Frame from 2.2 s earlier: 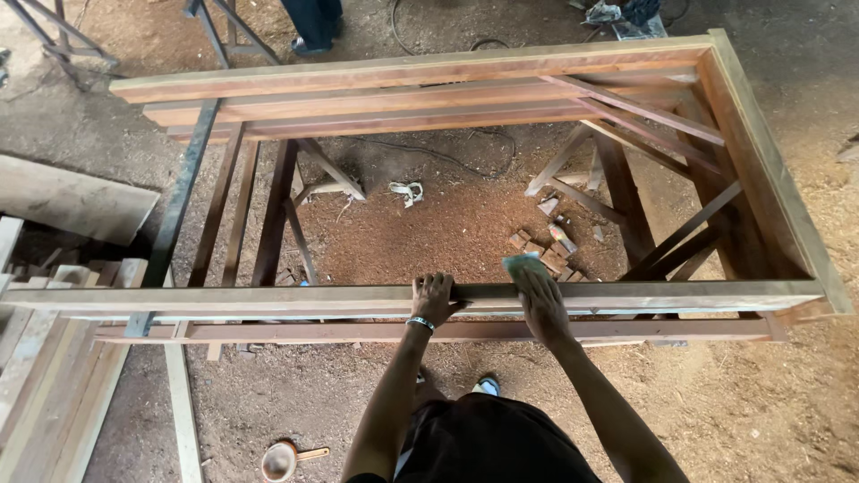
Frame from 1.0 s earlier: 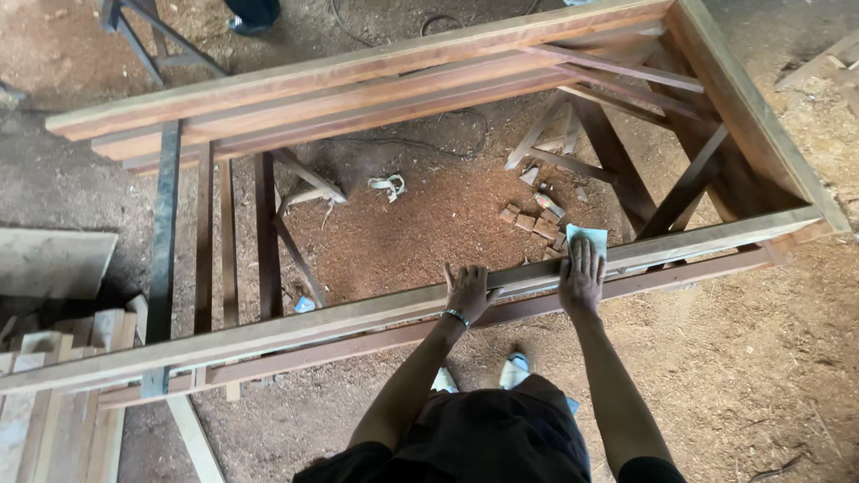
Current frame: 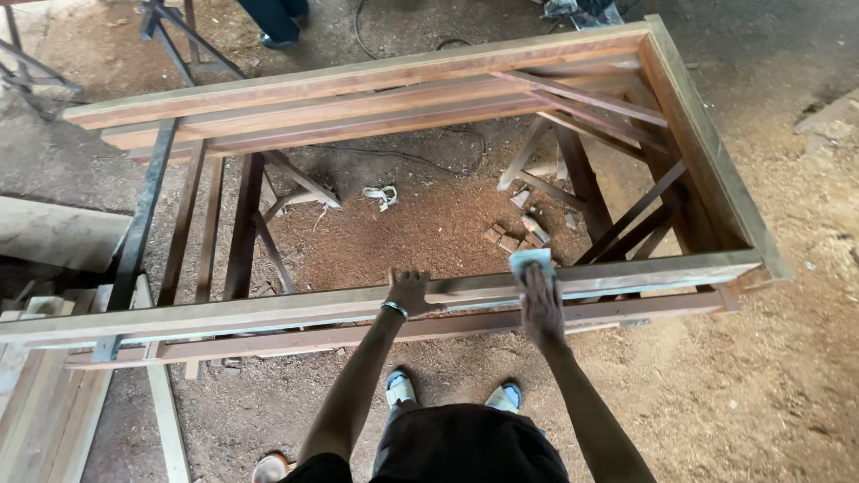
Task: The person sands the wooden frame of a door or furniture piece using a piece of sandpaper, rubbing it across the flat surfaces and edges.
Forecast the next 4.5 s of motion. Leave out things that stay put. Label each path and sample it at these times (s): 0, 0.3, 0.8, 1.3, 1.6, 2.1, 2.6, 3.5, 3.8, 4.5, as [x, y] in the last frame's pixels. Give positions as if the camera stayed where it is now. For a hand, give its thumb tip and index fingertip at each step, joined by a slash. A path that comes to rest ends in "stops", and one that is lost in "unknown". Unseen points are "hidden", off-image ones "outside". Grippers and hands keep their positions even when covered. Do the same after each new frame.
pale green sandpaper: [532, 262] [515, 257] [543, 254] [563, 248] [537, 262] [540, 249] [560, 246] [648, 240] [597, 247] [581, 254]
left hand: [445, 310]/[425, 275] [479, 298]/[457, 273] [483, 297]/[458, 275] [480, 296]/[459, 276] [481, 294]/[461, 276] [478, 293]/[460, 278] [530, 296]/[510, 269] [530, 290]/[510, 269] [531, 288]/[508, 266] [528, 289]/[509, 273]
right hand: [524, 293]/[525, 267] [509, 281]/[510, 259] [530, 266]/[530, 247] [546, 262]/[555, 242] [540, 293]/[524, 267] [535, 282]/[534, 257] [544, 263]/[545, 239] [647, 266]/[642, 243] [592, 272]/[590, 248] [579, 278]/[575, 258]

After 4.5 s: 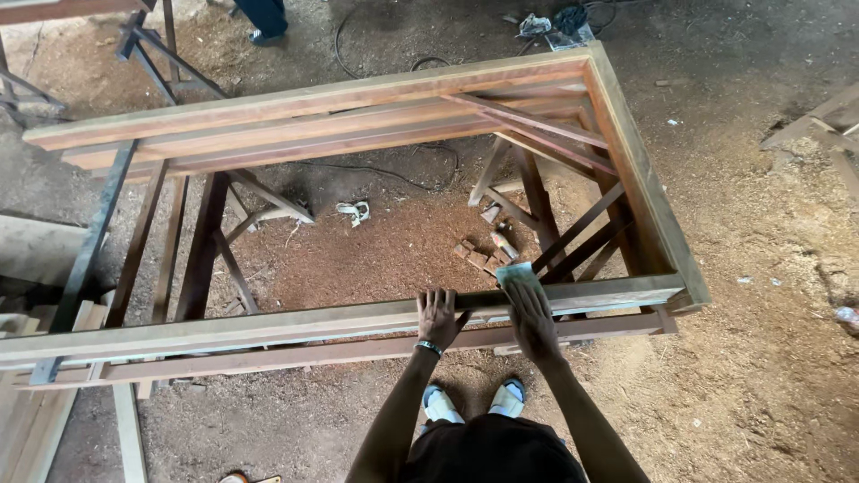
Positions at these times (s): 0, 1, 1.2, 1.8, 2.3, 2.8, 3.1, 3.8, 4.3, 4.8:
pale green sandpaper: [517, 276] [547, 272] [518, 274] [542, 266] [557, 263] [550, 260] [565, 269] [558, 257] [594, 254] [627, 252]
left hand: [470, 310]/[452, 293] [467, 315]/[453, 294] [479, 316]/[456, 291] [525, 306]/[501, 279] [534, 307]/[502, 283] stops
right hand: [514, 300]/[511, 280] [534, 286]/[534, 264] [514, 295]/[511, 274] [536, 298]/[536, 274] [548, 292]/[549, 264] [550, 287]/[548, 263] [570, 303]/[564, 277] [551, 283]/[548, 257] [583, 280]/[584, 255] [619, 275]/[618, 253]

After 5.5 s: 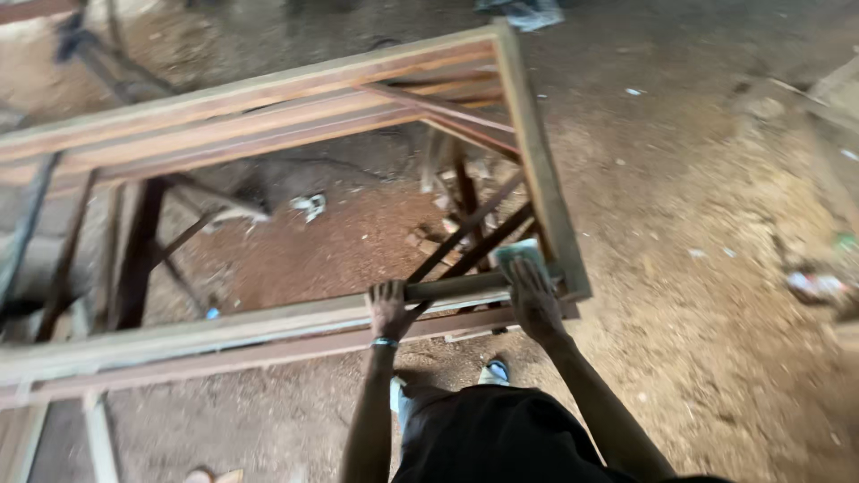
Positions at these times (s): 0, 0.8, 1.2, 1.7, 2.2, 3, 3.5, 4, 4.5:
pale green sandpaper: [519, 256] [530, 253] [522, 270] [539, 268] [561, 263] [561, 248] [565, 261] [565, 285] [549, 280]
left hand: [432, 304]/[402, 282] [434, 311]/[404, 291] [433, 313]/[402, 291] [430, 314]/[402, 294] [430, 312]/[401, 292] [429, 312]/[400, 290] [424, 308]/[400, 288] [446, 315]/[420, 287] [568, 327]/[563, 290]
right hand: [510, 287]/[509, 263] [519, 279]/[522, 255] [518, 302]/[517, 276] [534, 296]/[528, 274] [546, 292]/[557, 265] [535, 271]/[554, 244] [540, 296]/[546, 273] [545, 311]/[554, 280] [595, 292]/[574, 291]

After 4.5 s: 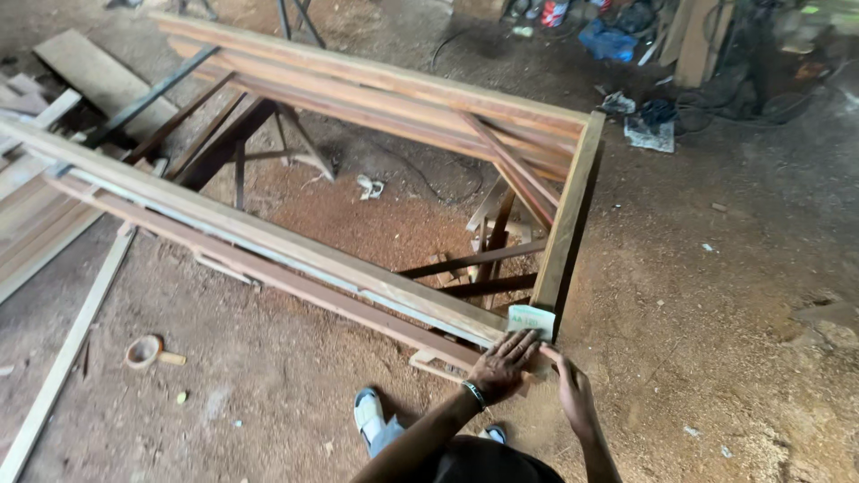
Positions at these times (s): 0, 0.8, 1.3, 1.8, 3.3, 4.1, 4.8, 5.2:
pale green sandpaper: [530, 322] [519, 297] [498, 286] [486, 282] [432, 263] [392, 249] [345, 229] [372, 247]
left hand: [523, 371]/[536, 337] [531, 336]/[534, 304] [504, 322]/[512, 292] [495, 314]/[500, 285] [434, 285]/[448, 266] [379, 277]/[396, 252] [339, 256]/[357, 229] [356, 275]/[381, 253]
right hand: [563, 356]/[548, 348] [550, 324]/[563, 318] [521, 348]/[563, 321] [514, 341]/[552, 309] [471, 305]/[504, 271] [460, 298]/[479, 283] [414, 267]/[420, 268] [409, 275]/[416, 275]

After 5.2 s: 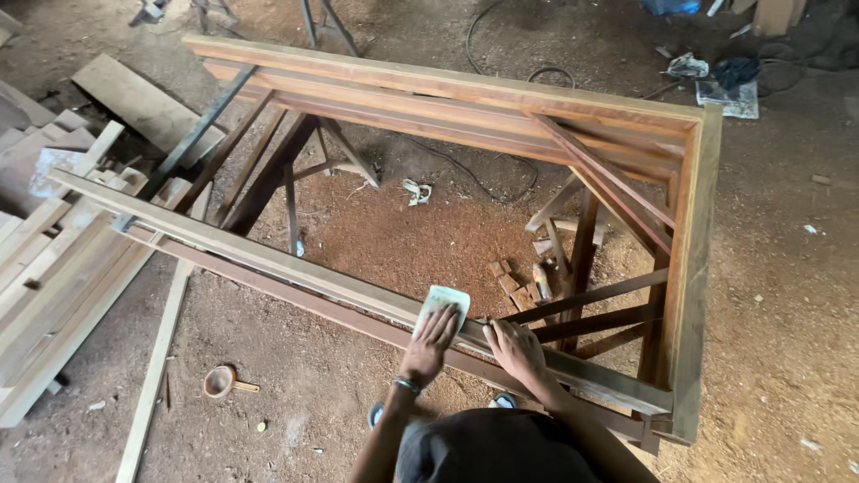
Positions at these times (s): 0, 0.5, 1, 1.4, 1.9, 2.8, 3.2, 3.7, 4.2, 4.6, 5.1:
pale green sandpaper: [446, 303] [410, 279] [388, 273] [367, 269] [337, 255] [370, 271] [363, 261] [353, 263] [354, 259] [349, 257] [318, 250]
left hand: [431, 335]/[458, 310] [402, 316]/[419, 287] [383, 306]/[402, 277] [369, 299]/[383, 273] [336, 283]/[344, 253] [352, 301]/[375, 280] [361, 286]/[370, 263] [353, 285]/[361, 261] [353, 291]/[363, 258] [352, 281]/[356, 258] [321, 275]/[326, 247]
right hand: [488, 331]/[495, 327] [492, 316]/[491, 306] [492, 298]/[492, 323] [501, 293]/[500, 323] [495, 292]/[504, 308] [436, 297]/[446, 286] [401, 308]/[421, 284] [405, 314]/[421, 288] [405, 317]/[414, 285] stops

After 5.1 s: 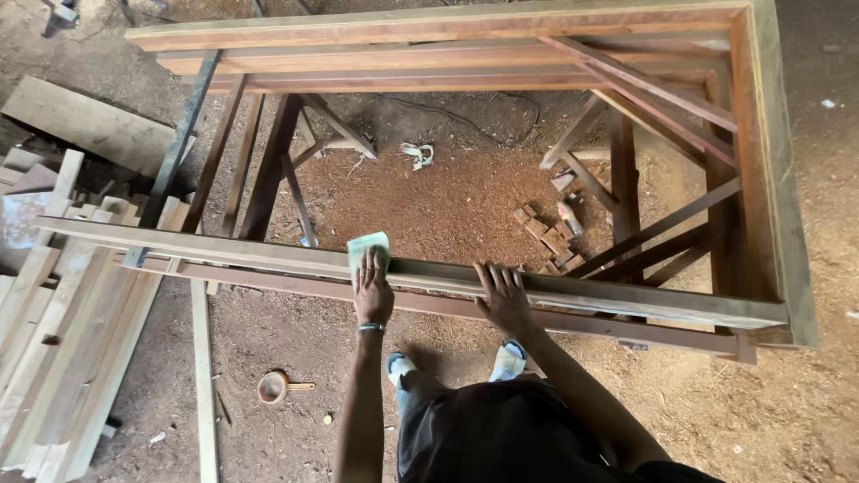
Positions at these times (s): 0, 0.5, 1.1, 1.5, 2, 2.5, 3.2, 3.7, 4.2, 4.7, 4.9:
pale green sandpaper: [369, 251] [372, 248] [353, 242] [336, 246] [349, 254] [369, 252] [353, 245] [367, 250] [370, 251] [360, 244] [349, 249]
left hand: [379, 275]/[378, 246] [378, 274]/[384, 247] [363, 268]/[362, 239] [346, 269]/[345, 246] [349, 280]/[358, 257] [379, 281]/[380, 259] [361, 275]/[362, 250] [375, 278]/[376, 255] [380, 278]/[379, 254] [372, 265]/[369, 244] [354, 277]/[358, 254]
right hand: [475, 297]/[479, 262] [427, 282]/[439, 250] [418, 272]/[434, 252] [415, 274]/[431, 255] [412, 280]/[430, 257] [418, 284]/[425, 254] [418, 284]/[426, 253] [397, 291]/[409, 255] stops

